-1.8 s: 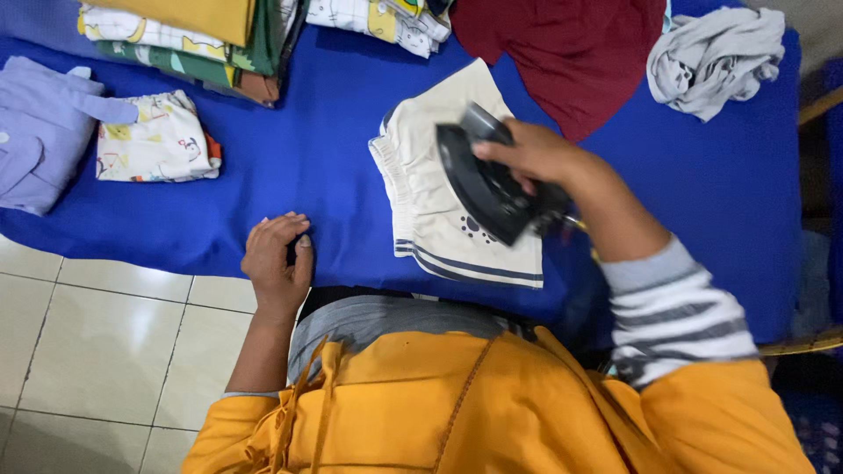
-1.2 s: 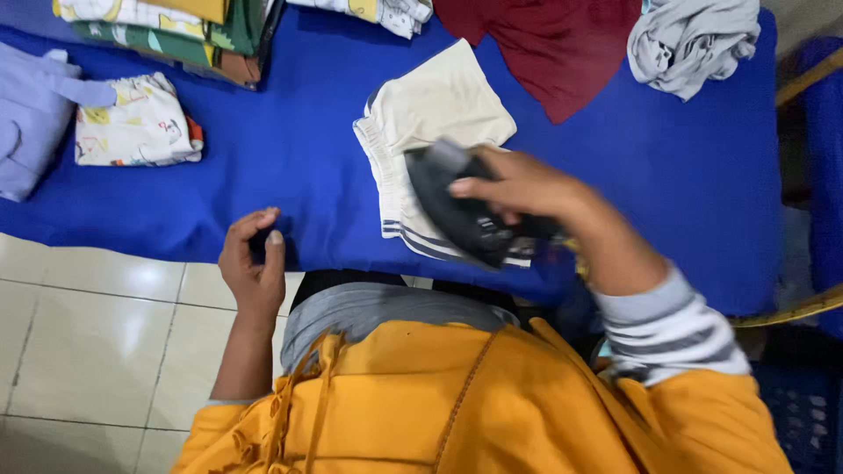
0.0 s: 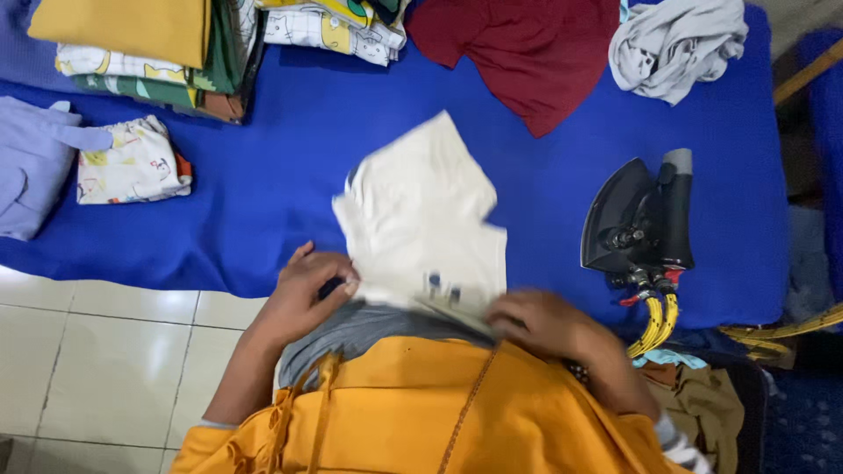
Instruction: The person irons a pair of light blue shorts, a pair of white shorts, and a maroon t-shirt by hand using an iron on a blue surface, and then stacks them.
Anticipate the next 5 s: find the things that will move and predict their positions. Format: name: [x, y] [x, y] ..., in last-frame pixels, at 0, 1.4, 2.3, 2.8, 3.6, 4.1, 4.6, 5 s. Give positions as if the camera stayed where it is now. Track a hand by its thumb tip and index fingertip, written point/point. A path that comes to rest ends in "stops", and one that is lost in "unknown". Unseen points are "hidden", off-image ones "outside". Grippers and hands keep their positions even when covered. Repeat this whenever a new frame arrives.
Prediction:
white shorts with navy stripes: [424, 224] [438, 223] [418, 240] [418, 240] [418, 240] [418, 240] [431, 250] [434, 249]
black steam iron: [637, 221] [637, 221] [634, 222] [484, 218] [397, 231] [589, 202] [634, 202] [634, 202]
left hand: [353, 284]/[351, 282] [448, 141]/[452, 123] [340, 217]/[340, 196] [294, 235]/[294, 226] [291, 255]/[270, 248] [315, 285]/[316, 279] [356, 307]/[372, 298] [369, 309]/[373, 304]
right hand: [494, 325]/[487, 320] [491, 229]/[481, 219] [662, 196]/[674, 198] [476, 197]/[491, 178] [363, 214]/[378, 191] [577, 159]/[591, 166] [523, 301]/[520, 293] [493, 322]/[492, 321]

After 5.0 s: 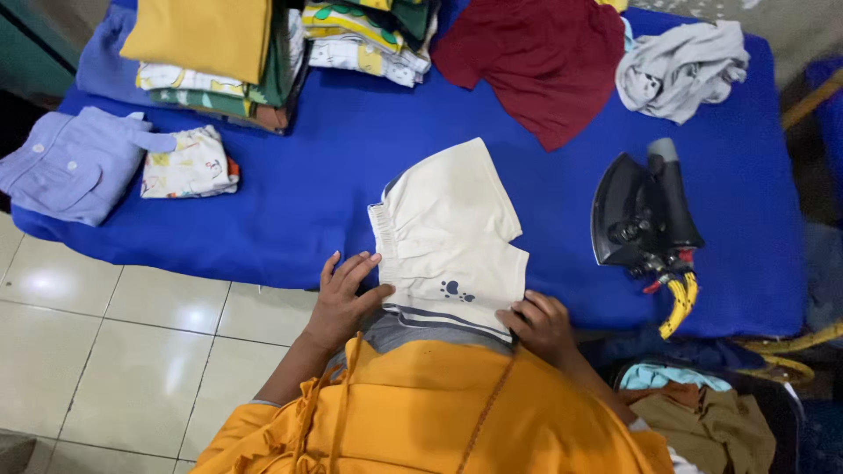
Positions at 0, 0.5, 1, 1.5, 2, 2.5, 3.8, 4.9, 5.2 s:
white shorts with navy stripes: [448, 241] [444, 210] [441, 204] [436, 204] [428, 192] [453, 198] [436, 206] [440, 223] [465, 197]
left hand: [385, 294]/[389, 288] [362, 224]/[369, 221] [377, 227]/[387, 215] [371, 211]/[370, 192] [368, 203]/[348, 186] [373, 199]/[351, 171] [371, 241]/[363, 221] [355, 212]/[364, 185] [376, 149]/[384, 141]
right hand: [503, 316]/[501, 313] [522, 203]/[533, 184] [473, 187]/[468, 160] [470, 156]/[463, 140] [494, 155]/[494, 139] [515, 134]/[530, 106] [507, 246]/[501, 236] [526, 237]/[538, 228] [551, 179]/[566, 175]

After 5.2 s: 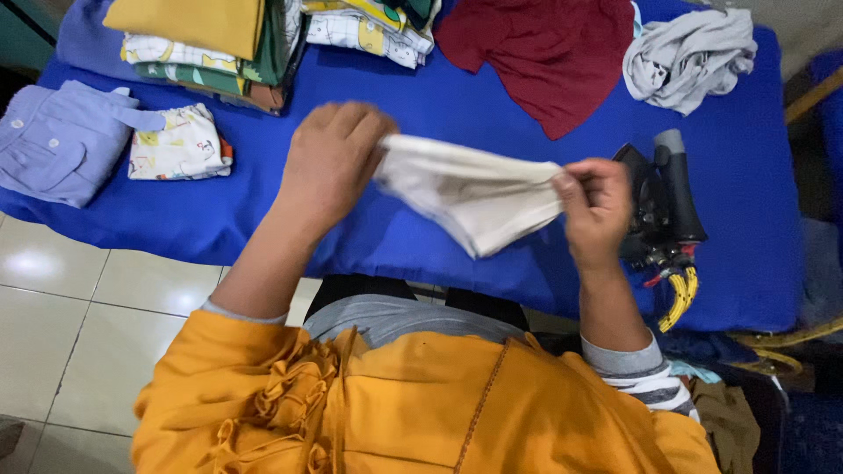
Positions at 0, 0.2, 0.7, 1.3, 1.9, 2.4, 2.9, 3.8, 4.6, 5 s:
white shorts with navy stripes: [472, 191] [481, 141] [453, 216] [449, 201] [464, 208] [464, 209] [456, 217] [465, 172] [457, 202] [454, 193]
left hand: [382, 140]/[392, 132] [411, 133]/[405, 140] [387, 234]/[377, 211] [396, 245]/[407, 218] [414, 180]/[419, 156] [415, 166]/[428, 150] [411, 181]/[428, 163] [383, 244]/[405, 230] [388, 242]/[395, 238] [386, 226]/[379, 194]
right hand: [561, 174]/[576, 170] [565, 192]/[568, 198] [493, 216]/[490, 208] [434, 243]/[431, 237] [531, 209]/[543, 164] [532, 205]/[542, 184] [543, 248]/[534, 227] [521, 265]/[514, 253] [553, 219]/[549, 209] [495, 157]/[499, 136]

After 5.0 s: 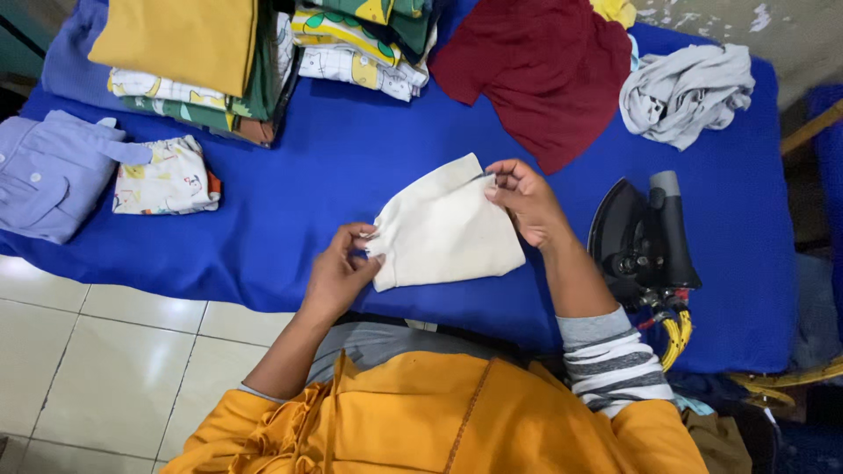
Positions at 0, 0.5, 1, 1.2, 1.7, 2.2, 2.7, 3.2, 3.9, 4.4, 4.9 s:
white shorts with navy stripes: [445, 230] [448, 216] [448, 222] [448, 222] [448, 222] [448, 222] [448, 222] [428, 251] [448, 265] [424, 249] [427, 250]
black steam iron: [641, 240] [641, 240] [641, 240] [641, 240] [611, 244] [467, 216] [622, 211] stops
left hand: [375, 263]/[369, 229] [408, 246]/[416, 228] [428, 273]/[421, 218] [402, 253]/[391, 203] [281, 267]/[278, 250] [382, 280]/[382, 264] [375, 242]/[363, 227] [375, 277]/[365, 225] [393, 298]/[401, 295] [393, 264]/[391, 241] [386, 274]/[388, 252]
right hand: [488, 193]/[492, 170] [503, 218]/[503, 202] [478, 276]/[491, 231] [577, 231]/[597, 197] [615, 214]/[626, 226] [447, 181]/[458, 165] [584, 172]/[612, 149] [422, 285]/[434, 236] [472, 325]/[459, 313] [433, 265]/[437, 229] [407, 314]/[411, 251]

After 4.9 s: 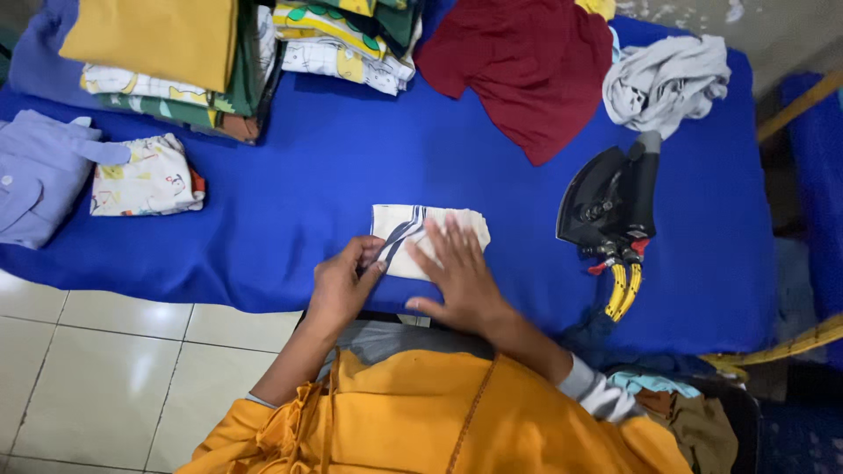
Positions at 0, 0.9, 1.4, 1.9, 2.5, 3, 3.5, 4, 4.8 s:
white shorts with navy stripes: [424, 237] [366, 269] [366, 269] [366, 269] [433, 267] [442, 248] [434, 256] [426, 255] [426, 255]
black steam iron: [609, 198] [609, 196] [416, 268] [466, 268] [625, 257] [652, 264] [656, 265] [611, 275] [569, 276]
left hand: [380, 266]/[382, 244] [289, 303]/[283, 286] [274, 303]/[274, 291] [281, 291]/[281, 277] [426, 234]/[404, 209] [437, 222]/[429, 197] [395, 322]/[425, 285] [398, 345]/[409, 322] [338, 341]/[346, 325]
right hand: [403, 306]/[404, 243] [628, 193]/[636, 173] [396, 281]/[409, 247] [455, 254]/[462, 225] [626, 217]/[633, 231] [661, 219]/[664, 235] [662, 220]/[661, 233] [610, 240]/[628, 248] [567, 236]/[583, 246]

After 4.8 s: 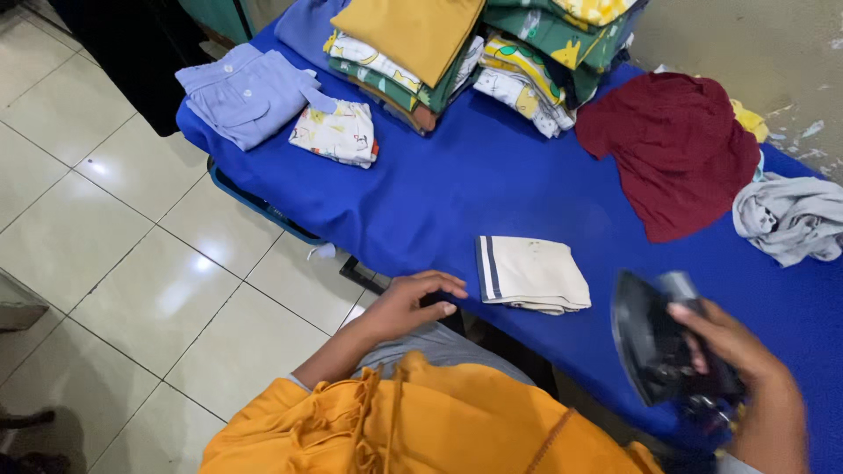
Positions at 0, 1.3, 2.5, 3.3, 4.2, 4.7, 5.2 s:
white shorts with navy stripes: [532, 274] [395, 179] [345, 136] [350, 123] stops
black steam iron: [669, 342] [703, 315] stops
left hand: [454, 308]/[464, 297] [344, 216]/[408, 206] [275, 125]/[332, 115] [385, 165]/[379, 123] [445, 265]/[461, 253] stops
right hand: [671, 309]/[683, 324] [402, 243]/[395, 234] [379, 139]/[395, 101] [477, 232]/[466, 220] [617, 426]/[623, 429] [609, 396]/[612, 400] [569, 392]/[577, 416]

